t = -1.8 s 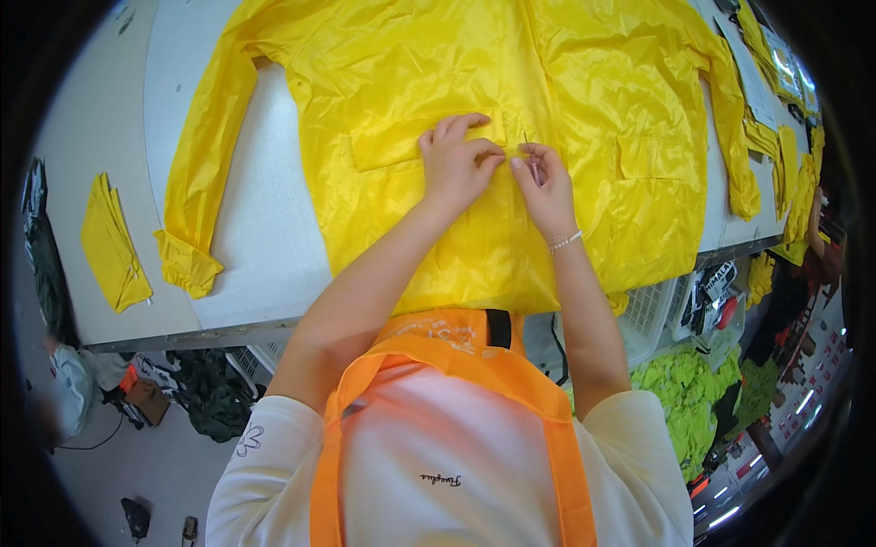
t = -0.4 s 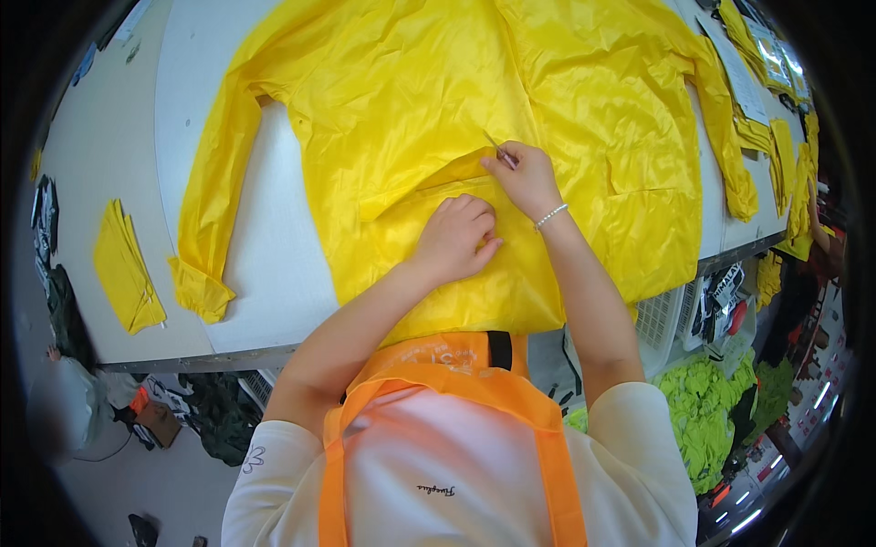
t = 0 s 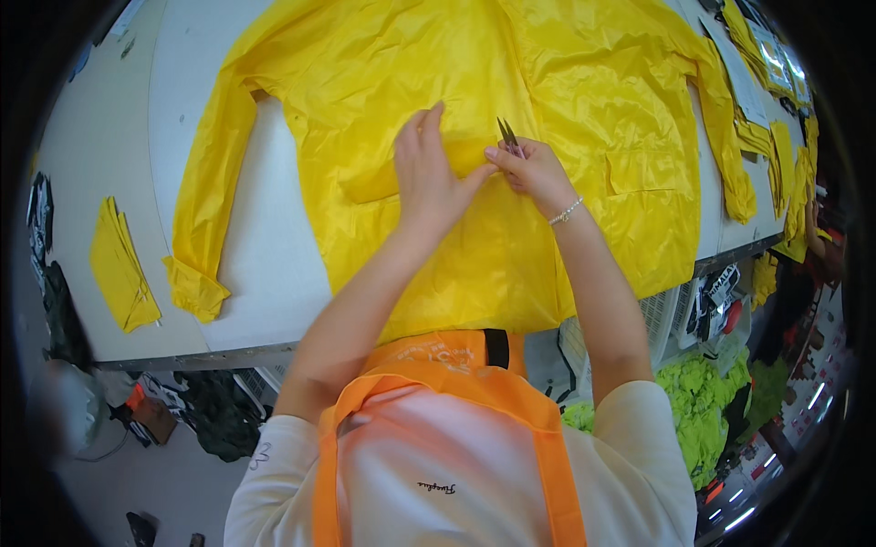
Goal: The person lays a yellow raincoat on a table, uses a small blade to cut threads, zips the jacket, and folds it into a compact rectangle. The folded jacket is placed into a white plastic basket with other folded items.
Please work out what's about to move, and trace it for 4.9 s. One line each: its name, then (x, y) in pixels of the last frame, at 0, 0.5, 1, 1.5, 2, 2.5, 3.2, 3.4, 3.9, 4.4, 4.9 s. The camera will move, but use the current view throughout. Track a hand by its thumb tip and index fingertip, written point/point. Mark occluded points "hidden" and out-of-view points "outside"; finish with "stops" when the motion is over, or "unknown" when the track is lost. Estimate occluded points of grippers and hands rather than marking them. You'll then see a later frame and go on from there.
yellow raincoat: (513, 112) (499, 113) (509, 111) (497, 124) (473, 123) (457, 206) (463, 258) (470, 269) (460, 249) (466, 228) (466, 227)
small thread snips: (511, 141) (518, 176) (549, 166) (536, 182) (514, 184) (361, 289) (389, 309) (392, 307) (379, 321) (363, 294) (378, 335)
left hand: (494, 166)/(471, 147) (488, 157)/(460, 173) (487, 204)/(480, 186) (250, 257)/(207, 261) (215, 287)/(179, 303) (283, 324)/(289, 302) (315, 320)/(325, 314) (307, 332)/(323, 328) (328, 329)/(330, 316) (341, 330)/(333, 313) (350, 332)/(342, 313)
right hand: (487, 152)/(492, 162) (518, 186)/(523, 170) (539, 170)/(541, 161) (519, 184)/(508, 177) (502, 186)/(502, 170) (345, 309)/(349, 289) (351, 327)/(356, 308) (363, 329)/(365, 315) (355, 324)/(350, 320) (364, 316)/(368, 291) (368, 347)/(380, 327)

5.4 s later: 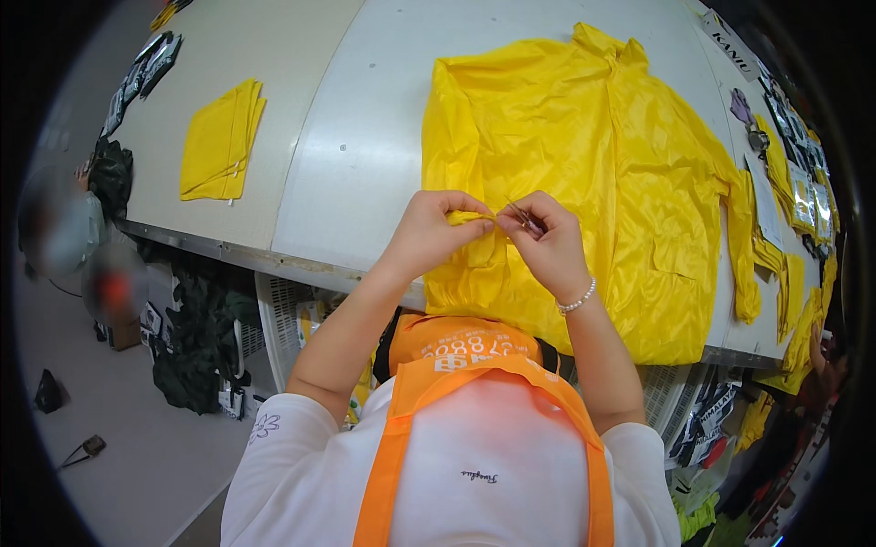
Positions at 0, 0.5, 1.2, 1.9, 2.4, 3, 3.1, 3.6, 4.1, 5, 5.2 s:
yellow raincoat: (597, 178) (597, 177) (595, 179) (596, 180) (597, 179) (597, 182) (594, 183) (602, 184) (597, 180) (595, 199) (612, 213)
small thread snips: (526, 220) (543, 225) (522, 220) (526, 225) (529, 249) (519, 243) (546, 214) (616, 180) (642, 191) (462, 324) (540, 319)
left hand: (484, 228)/(480, 219) (482, 216)/(476, 209) (484, 219)/(481, 208) (475, 225)/(482, 210) (450, 220)/(444, 219) (458, 212)/(443, 216) (477, 256)/(475, 245) (538, 261)/(522, 221) (443, 238)/(436, 226) (330, 239)/(318, 194) (338, 326)/(325, 235)
right hand: (505, 222)/(511, 214) (532, 226)/(539, 220) (510, 223)/(518, 219) (492, 233)/(501, 216) (523, 235)/(523, 225) (478, 249)/(500, 229) (512, 207)/(527, 202) (580, 164)/(593, 160) (587, 188)/(597, 191) (452, 341)/(461, 313) (539, 324)/(540, 313)

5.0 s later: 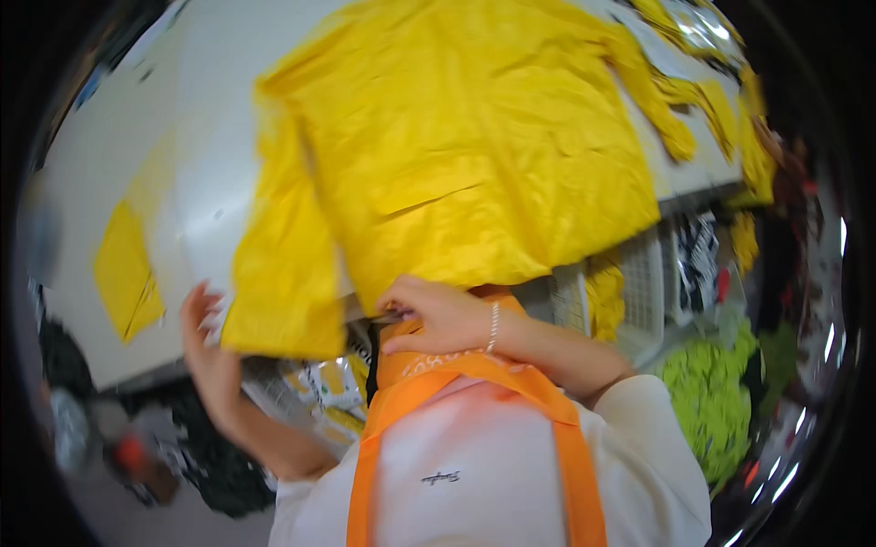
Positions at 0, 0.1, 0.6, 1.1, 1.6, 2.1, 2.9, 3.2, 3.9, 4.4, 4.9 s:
yellow raincoat: (465, 123) (487, 127) (508, 110) (502, 114) (499, 107) (505, 113) (497, 108) (507, 108) (519, 101) (519, 101) (569, 89)
small thread snips: (393, 316) (470, 266) (603, 152) (565, 145) (557, 145) (593, 148) (579, 92) (603, 97) (607, 132) (608, 129) (674, 133)
left hand: (238, 313)/(207, 280) (283, 387)/(227, 317) (552, 155)/(540, 134) (530, 137)/(527, 135) (532, 140)/(531, 135) (539, 204)/(536, 208) (601, 134)/(599, 126) (596, 130)/(593, 127) (593, 122)/(590, 120) (593, 121)/(589, 120) (614, 173)/(608, 176)
right hand: (392, 337)/(387, 307) (470, 272)/(467, 260) (602, 158)/(598, 154) (559, 130)/(554, 145) (551, 132)/(547, 146) (584, 145)/(579, 144) (577, 101)/(576, 102) (598, 99)/(595, 98) (611, 139)/(612, 134) (611, 135)/(612, 130) (663, 134)/(671, 128)

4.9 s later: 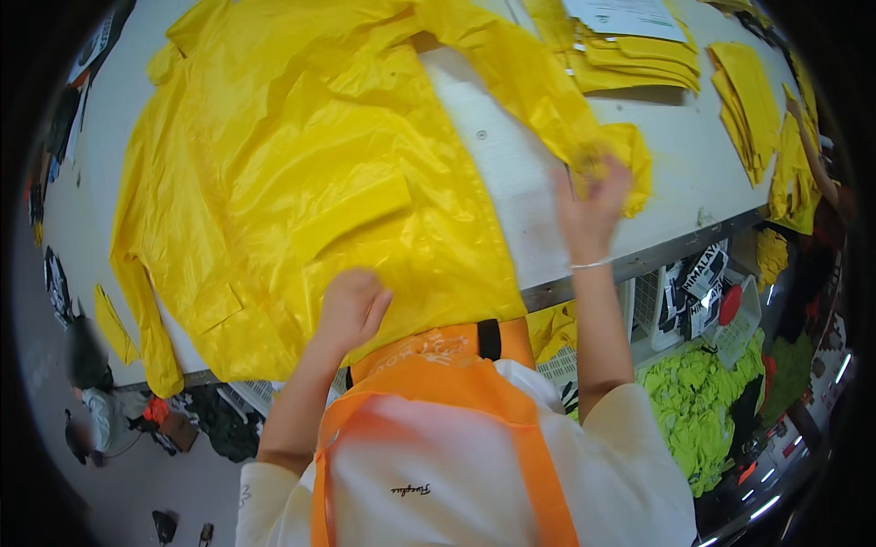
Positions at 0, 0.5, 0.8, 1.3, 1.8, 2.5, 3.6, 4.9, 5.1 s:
yellow raincoat: (281, 185) (258, 238) (246, 253) (247, 271) (249, 268) (250, 277) (250, 277) (253, 276) (245, 266)
small thread snips: (591, 171) (481, 292) (527, 243) (512, 278) (485, 278) (489, 304) (491, 307) (518, 268) (519, 246)
left hand: (385, 287)/(374, 294) (452, 260)/(447, 226) (421, 308)/(433, 270) (414, 302)/(428, 284) (434, 301)/(427, 291) (433, 318)/(428, 303) (443, 315)/(438, 300) (457, 344)/(435, 275) (431, 290)/(405, 264)
right hand: (559, 176)/(587, 159) (465, 302)/(475, 278) (491, 256)/(492, 230) (466, 298)/(474, 283) (458, 292)/(464, 284) (484, 311)/(486, 288) (469, 310)/(475, 301) (488, 267)/(501, 252) (474, 253)/(496, 247)

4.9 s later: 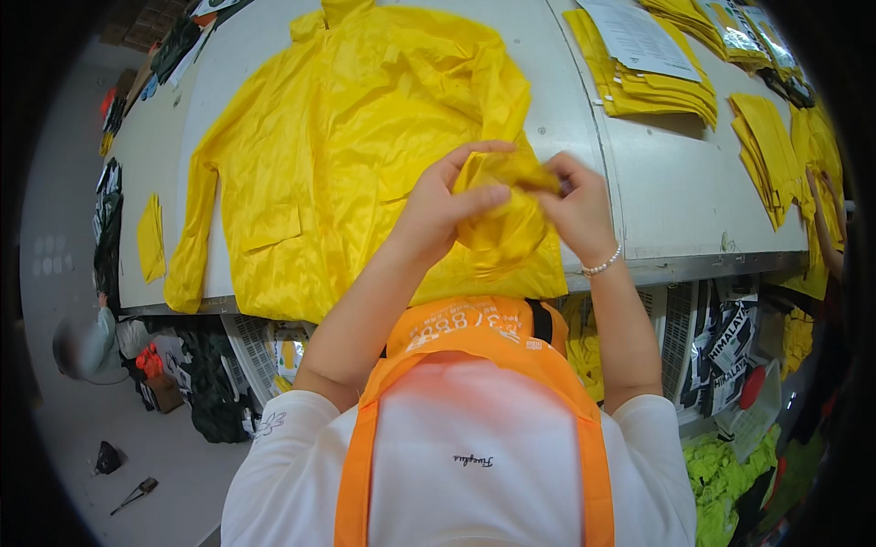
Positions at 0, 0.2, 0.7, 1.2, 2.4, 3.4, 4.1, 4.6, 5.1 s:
yellow raincoat: (353, 150) (345, 150) (343, 153) (353, 155) (365, 161) (366, 155) (370, 154) (368, 158) (374, 154)
small thread snips: (563, 185) (564, 158) (614, 175) (624, 236) (607, 217) (604, 226) (600, 242) (593, 248) (601, 225)
left hand: (513, 199)/(503, 158) (494, 192)/(480, 159) (465, 176)/(460, 163) (471, 190)/(472, 178) (521, 242)/(517, 246) (522, 227)/(517, 232) (521, 223)/(518, 228) (536, 226)/(535, 227) (539, 223)/(537, 226)
right hand: (540, 180)/(551, 169) (531, 159)/(547, 159) (581, 171)/(596, 181) (600, 227)/(612, 223) (571, 218)/(570, 223) (581, 227)/(589, 216) (571, 244)/(588, 227) (563, 243)/(574, 234) (587, 229)/(591, 221)

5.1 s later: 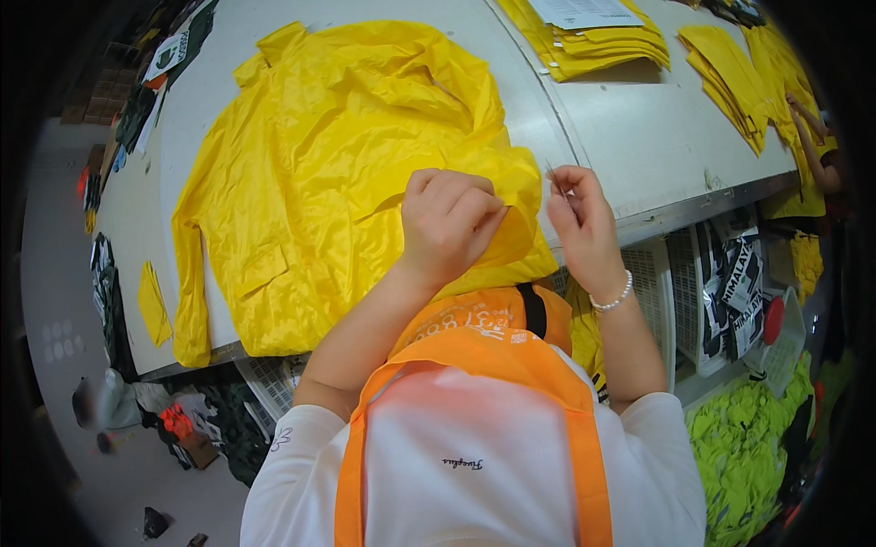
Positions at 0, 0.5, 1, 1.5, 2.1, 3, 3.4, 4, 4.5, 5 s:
yellow raincoat: (319, 181) (325, 181) (319, 180) (319, 161) (299, 140) (299, 175) (269, 194) (259, 199) (235, 207) (217, 201)
small thread snips: (563, 191) (546, 213) (561, 239) (446, 234) (435, 225) (348, 255) (332, 283) (317, 281) (285, 254) (268, 269)
left hand: (496, 206)/(491, 209) (506, 209)/(502, 213) (366, 292)/(343, 266) (308, 264)/(280, 240) (309, 257)/(286, 235) (326, 300)/(342, 304) (304, 293)/(312, 292) (297, 293)/(307, 294) (266, 288)/(264, 285) (253, 273)/(258, 267)
right hand: (548, 199)/(551, 190) (542, 216)/(550, 206) (530, 233)/(519, 231) (449, 233)/(434, 202) (431, 218)/(429, 197) (334, 272)/(350, 271) (328, 290)/(334, 278) (310, 289)/(313, 273) (272, 270)/(282, 250) (267, 279)/(268, 262)

